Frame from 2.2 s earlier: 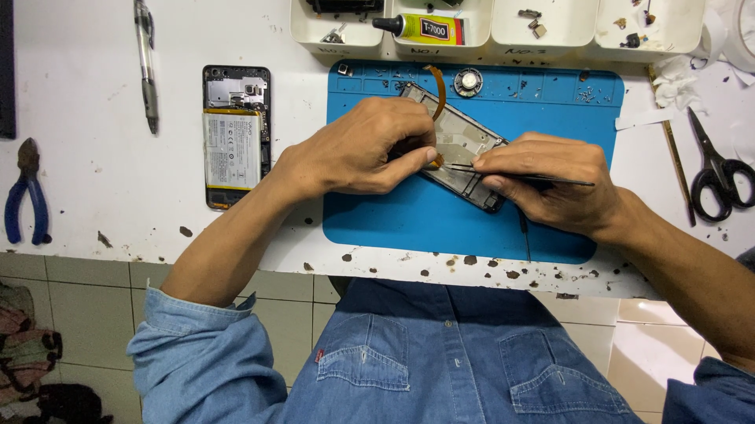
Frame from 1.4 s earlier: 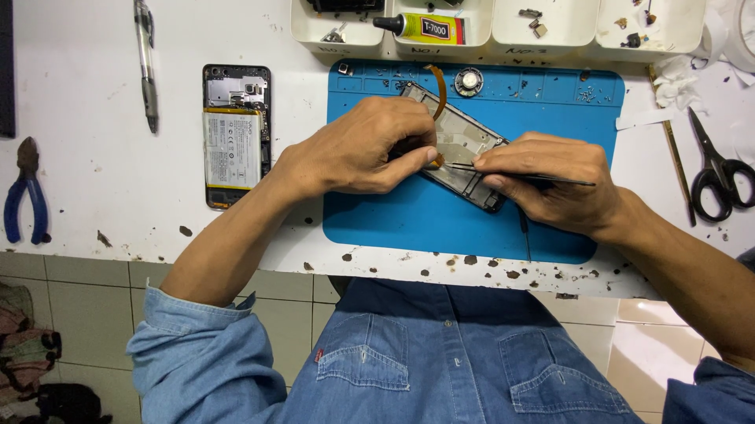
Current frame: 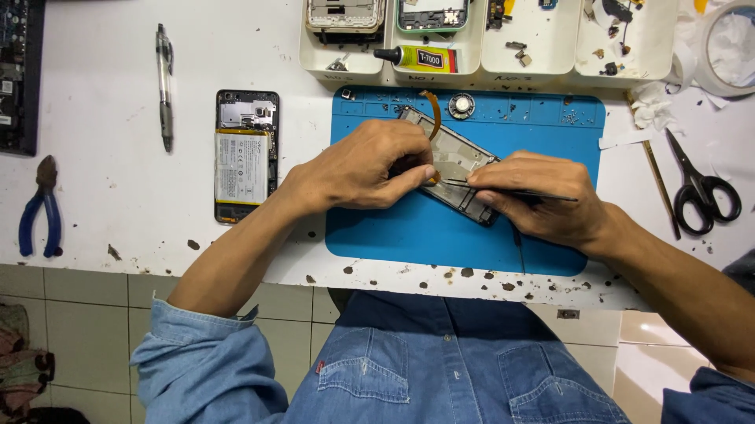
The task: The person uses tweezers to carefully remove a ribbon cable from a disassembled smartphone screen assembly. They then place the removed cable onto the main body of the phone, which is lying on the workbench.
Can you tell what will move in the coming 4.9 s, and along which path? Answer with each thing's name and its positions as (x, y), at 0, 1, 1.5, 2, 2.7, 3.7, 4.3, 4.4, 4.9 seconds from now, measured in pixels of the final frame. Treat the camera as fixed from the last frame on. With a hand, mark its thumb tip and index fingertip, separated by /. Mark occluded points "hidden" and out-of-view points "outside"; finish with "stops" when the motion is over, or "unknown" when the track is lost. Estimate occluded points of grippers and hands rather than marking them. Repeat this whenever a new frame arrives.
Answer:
left hand: (432, 165)/(425, 174) (434, 164)/(426, 175) (434, 170)/(424, 170) (433, 170)/(426, 170) (432, 169)/(424, 170) (432, 163)/(424, 173) (434, 168)/(436, 168) (432, 167)/(441, 167) (437, 172)/(444, 158)

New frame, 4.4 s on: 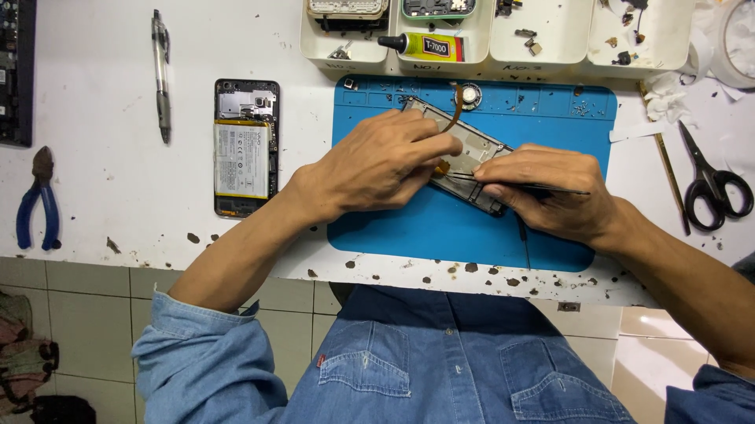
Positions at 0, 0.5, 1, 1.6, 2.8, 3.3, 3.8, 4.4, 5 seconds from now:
orange ribbon cable: (454, 120) (441, 118) stops
left hand: (437, 160)/(446, 160) (443, 165)/(450, 151) (443, 166)/(435, 167) (442, 169)/(433, 171) (439, 168)/(430, 173) stops

